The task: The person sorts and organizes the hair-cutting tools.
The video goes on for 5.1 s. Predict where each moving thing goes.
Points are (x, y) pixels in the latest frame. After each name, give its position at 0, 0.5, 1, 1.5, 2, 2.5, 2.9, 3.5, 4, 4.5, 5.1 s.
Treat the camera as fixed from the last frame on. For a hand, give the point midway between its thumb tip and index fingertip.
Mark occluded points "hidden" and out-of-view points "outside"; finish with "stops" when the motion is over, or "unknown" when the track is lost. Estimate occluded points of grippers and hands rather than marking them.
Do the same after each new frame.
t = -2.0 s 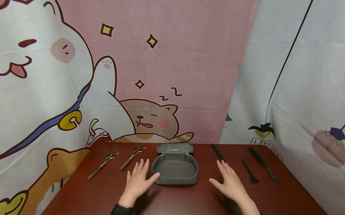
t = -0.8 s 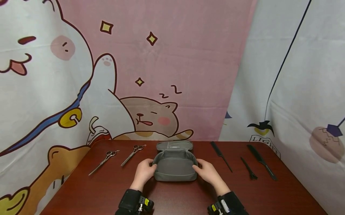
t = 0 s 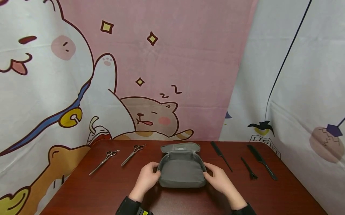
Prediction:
gray zippered tool case: (182, 167) (186, 174) (187, 178) stops
left hand: (161, 169) (165, 176) (166, 181) (167, 181) (166, 178) (158, 170) (144, 160) (137, 155) (133, 156) (131, 159) (130, 160)
right hand: (204, 169) (209, 176) (210, 181) stops

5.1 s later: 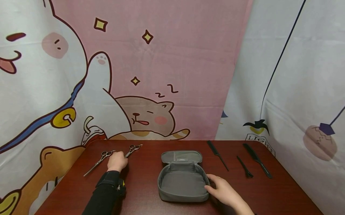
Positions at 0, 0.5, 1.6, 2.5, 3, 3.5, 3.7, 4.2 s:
silver hair scissors: (129, 153) (130, 153) (131, 153) (138, 150) (147, 148) (154, 147) (158, 147) (165, 147)
left hand: (126, 161) (124, 161) (125, 162) (133, 162) (146, 158) (154, 158) (158, 158) (164, 160)
right hand: (206, 183) (206, 182) (206, 183) (206, 183) (206, 182) (206, 174) (206, 166) (200, 157)

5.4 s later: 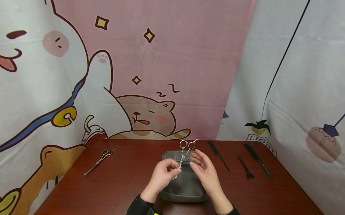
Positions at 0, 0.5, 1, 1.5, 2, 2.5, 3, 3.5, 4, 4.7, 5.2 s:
silver hair scissors: (183, 157) (188, 161) (190, 164) (190, 165) (194, 163) (191, 165) (186, 166) (183, 170) (182, 170) stops
left hand: (182, 170) (187, 175) (189, 177) (189, 177) (187, 169) (179, 161) (182, 162) (184, 166) (184, 170) (182, 173) (182, 175)
right hand: (195, 157) (192, 160) (192, 162) (192, 163) (195, 162) (192, 167) (187, 173) (185, 178) (185, 179) stops

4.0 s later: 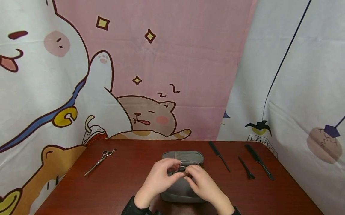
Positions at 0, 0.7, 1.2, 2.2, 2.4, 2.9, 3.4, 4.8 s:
silver hair scissors: (183, 170) (182, 172) (182, 173) (183, 173) (182, 171) (173, 162) (162, 157) (155, 154)
left hand: (185, 170) (183, 173) (183, 175) (179, 168) (175, 166) (164, 159) (154, 154) (145, 152)
right hand: (186, 180) (185, 181) (186, 181) (185, 175) (186, 171) (194, 165) (201, 163) (210, 159)

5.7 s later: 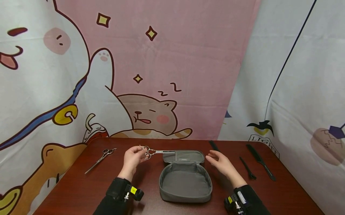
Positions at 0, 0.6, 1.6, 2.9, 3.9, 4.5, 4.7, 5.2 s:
gray zippered tool case: (185, 179) (185, 179) (185, 177) (185, 173) stops
silver hair scissors: (156, 152) (156, 150) (157, 148) (158, 145) (165, 145) (171, 144) (172, 144) (175, 144)
left hand: (148, 151) (147, 150) (148, 147) (148, 144) (156, 145) (161, 144) (162, 144) (164, 143)

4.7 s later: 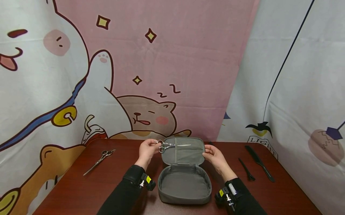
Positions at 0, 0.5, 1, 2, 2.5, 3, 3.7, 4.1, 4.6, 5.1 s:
gray zippered tool case: (184, 173) (184, 173) (185, 173) (184, 173) (184, 173) (184, 174) (184, 175) (184, 176) (184, 179) (184, 180)
silver hair scissors: (171, 145) (174, 145) (177, 145) (180, 145) (181, 149) stops
left hand: (161, 145) (163, 145) (166, 144) (168, 144) (166, 145) (167, 160) (164, 174) stops
right hand: (206, 151) (206, 151) (206, 151) (206, 151) (206, 151) (206, 151) (205, 152) (205, 153) (204, 156) (205, 159)

